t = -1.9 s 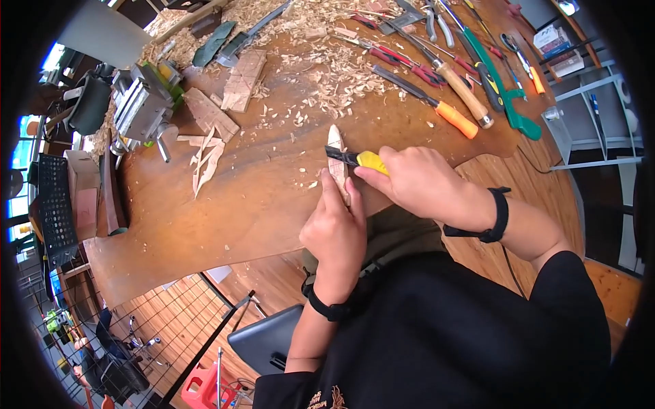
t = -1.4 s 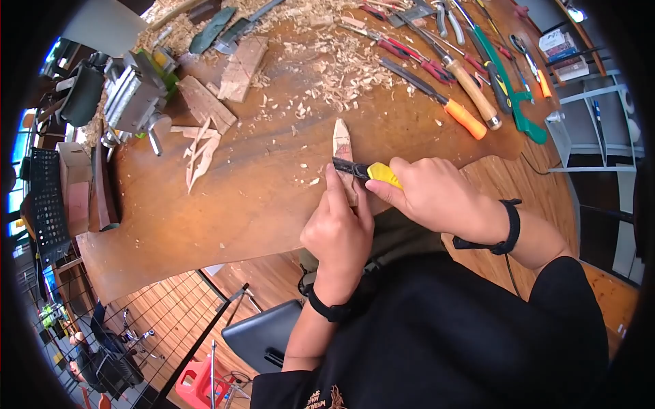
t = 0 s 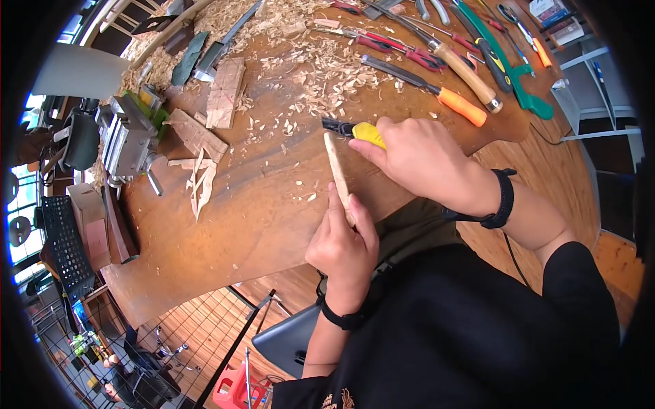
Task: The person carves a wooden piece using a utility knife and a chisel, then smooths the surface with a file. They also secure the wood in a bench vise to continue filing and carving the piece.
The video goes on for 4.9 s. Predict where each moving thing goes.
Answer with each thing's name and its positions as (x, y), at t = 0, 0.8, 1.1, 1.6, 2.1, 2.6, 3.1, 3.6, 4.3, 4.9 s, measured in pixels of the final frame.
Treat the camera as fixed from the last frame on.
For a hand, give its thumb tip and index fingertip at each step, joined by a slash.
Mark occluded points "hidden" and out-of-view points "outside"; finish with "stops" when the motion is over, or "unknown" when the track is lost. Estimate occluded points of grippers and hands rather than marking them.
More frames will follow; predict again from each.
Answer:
yellow and black utility knife: (372, 136) (380, 168) (372, 145) (376, 160) (366, 161) (367, 140) (385, 170) (392, 177) (387, 181) (393, 179)
right hand: (357, 147)/(392, 142) (366, 182)/(402, 174) (356, 162)/(395, 155) (362, 174)/(401, 164) (352, 176)/(389, 165) (352, 152)/(387, 146) (372, 184)/(408, 174) (380, 190)/(413, 182) stops

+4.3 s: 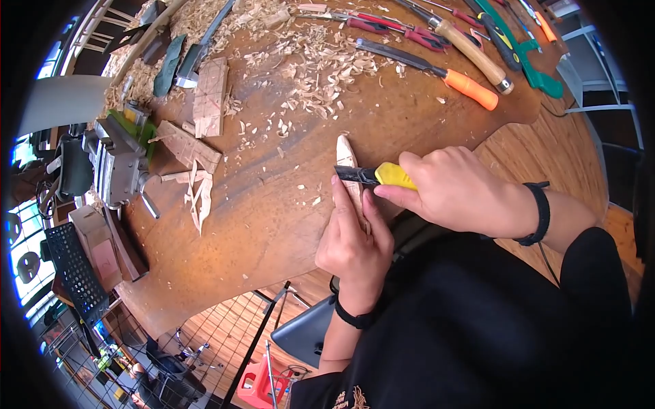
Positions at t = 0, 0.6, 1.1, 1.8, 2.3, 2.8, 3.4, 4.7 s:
small tapered wooden carving piece: (353, 184) (347, 181) (345, 182) (350, 186) (341, 179) (347, 172) (353, 167) (346, 165)
yellow and black utility knife: (396, 178) (402, 177) (393, 168) (377, 138) (367, 131) (372, 125) (380, 124) (413, 163)
left hand: (366, 195)/(333, 175) (364, 190)/(333, 176) (361, 189)/(331, 176) (364, 196)/(328, 179) (354, 203)/(318, 179) (358, 197)/(325, 171) (363, 192)/(327, 168) (354, 193)/(321, 173)
right hand: (385, 194)/(420, 179) (389, 196)/(423, 178) (376, 189)/(411, 170) (353, 155)/(389, 159) (335, 150)/(349, 154) (347, 148)/(350, 152) (364, 156)/(349, 150) (417, 166)/(407, 180)

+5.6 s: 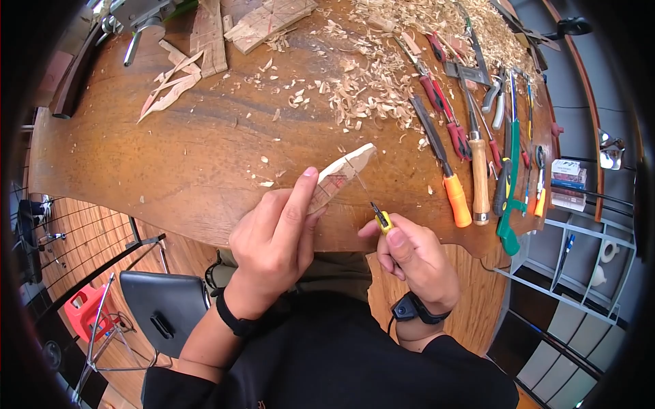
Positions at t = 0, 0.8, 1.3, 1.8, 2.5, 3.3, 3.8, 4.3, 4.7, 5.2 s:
small tapered wooden carving piece: (333, 179) (346, 191) (345, 187) (344, 185) (341, 184) (332, 182) (234, 195) (174, 164) (176, 177) (217, 183)
yellow and black utility knife: (384, 222) (386, 218) (389, 224) (374, 234) (391, 213) (396, 204) (403, 207) (305, 143) (280, 149) (397, 128)
left hand: (309, 208)/(312, 166) (319, 212)/(326, 176) (321, 213)/(322, 173) (321, 212)/(323, 172) (320, 212)/(319, 173) (298, 207)/(320, 179) (209, 237)/(187, 210) (144, 193)/(152, 174) (144, 208)/(154, 185) (169, 210)/(183, 186)
right hand: (392, 228)/(366, 237) (393, 221)/(363, 235) (400, 226)/(368, 236) (379, 240)/(358, 247) (391, 223)/(370, 230) (395, 203)/(372, 210) (401, 195)/(378, 204) (287, 144)/(272, 138) (262, 145)/(246, 138) (382, 120)/(358, 108)

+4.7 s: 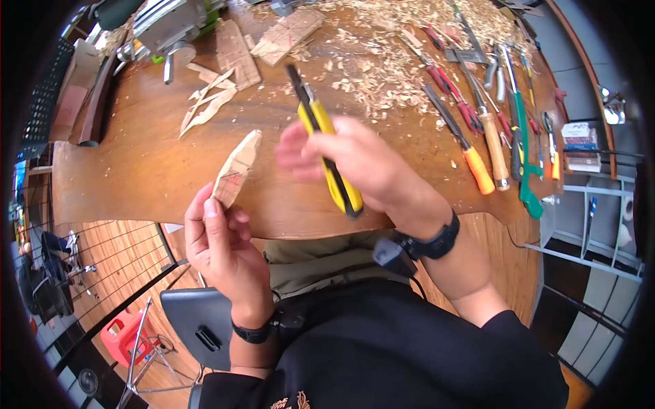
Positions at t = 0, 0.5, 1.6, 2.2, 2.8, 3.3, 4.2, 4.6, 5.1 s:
small tapered wooden carving piece: (233, 175) (273, 176) (381, 146) (380, 144) (379, 145) (362, 155) (361, 188) (344, 189) (339, 190)
yellow and black utility knife: (324, 141) (416, 112) (420, 157) (422, 156) (420, 156) (411, 162) (377, 213) (376, 216) (383, 226)
left hand: (205, 206)/(211, 185) (230, 204)/(241, 183) (378, 204)/(375, 158) (381, 200)/(373, 161) (377, 203)/(371, 166) (346, 197)/(348, 172) (363, 225)/(346, 213) (282, 291)/(332, 244) (265, 262)/(332, 246)
right hand: (310, 138)/(292, 136) (403, 107)/(381, 100) (401, 146)/(383, 140) (399, 156)/(382, 144) (398, 159)/(382, 144) (386, 164)/(376, 160) (365, 217)/(373, 222) (364, 217)/(381, 228) (364, 227)/(395, 244)

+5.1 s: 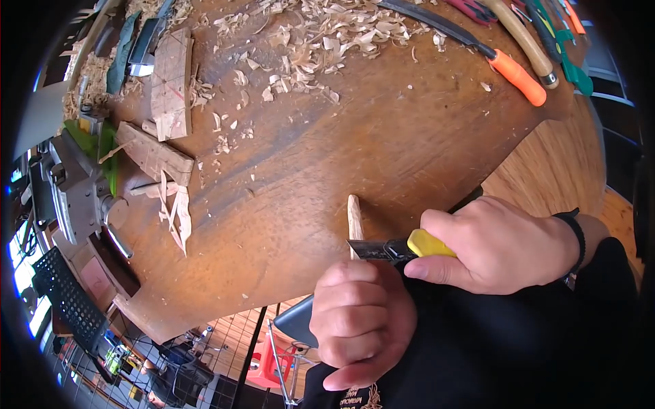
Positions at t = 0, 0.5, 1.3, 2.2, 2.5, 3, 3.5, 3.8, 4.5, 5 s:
small tapered wooden carving piece: (357, 248) (349, 247) stops
yellow and black utility knife: (432, 245) (411, 248) (417, 250) (423, 251) (412, 251) (418, 248) (407, 236) (424, 245) (426, 250) (409, 235)
left hand: (318, 394)/(377, 334) (290, 384)/(352, 338) (285, 379)/(356, 336) (314, 377)/(361, 332) (303, 375)/(355, 333) (320, 373)/(368, 333) (298, 369)/(360, 337) (295, 366)/(358, 336) (326, 367)/(362, 332) (345, 361)/(369, 330)
right hand: (408, 277)/(455, 248) (390, 279)/(434, 248) (390, 271)/(438, 254) (420, 266)/(433, 252) (427, 261)/(426, 250) (436, 263)/(435, 252) (425, 248)/(425, 240) (434, 258)/(435, 251) (439, 261)/(442, 254) (437, 254)/(438, 245)

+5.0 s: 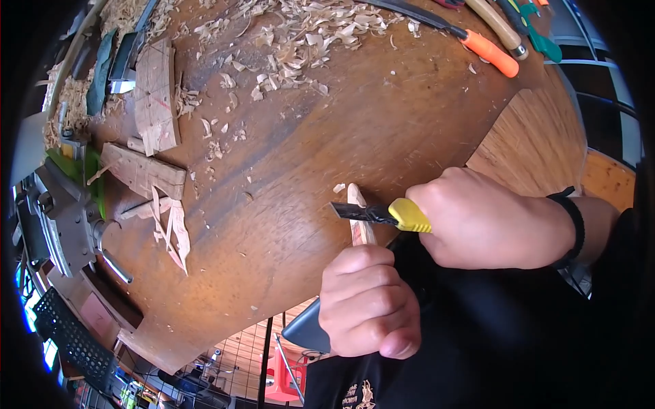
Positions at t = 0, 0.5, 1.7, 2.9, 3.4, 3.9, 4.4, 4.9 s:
small tapered wooden carving piece: (361, 234) (365, 236) (353, 238) (341, 236) (351, 239) (341, 237) (337, 237) (348, 240)
yellow and black utility knife: (411, 216) (404, 212) (415, 220) (413, 233) (419, 236) (410, 229) (413, 233) (400, 229)
left hand: (383, 344)/(394, 312) (370, 349)/(392, 314) (333, 364)/(371, 321) (290, 354)/(336, 323) (316, 374)/(360, 326) (307, 378)/(357, 330) (297, 378)/(352, 331) (318, 374)/(362, 328)
right hand: (442, 229)/(440, 221) (437, 228)/(438, 221) (440, 230)/(442, 226) (413, 253)/(419, 226) (420, 258)/(444, 237) (409, 244)/(441, 233) (409, 258)/(446, 241) (399, 253)/(435, 239)

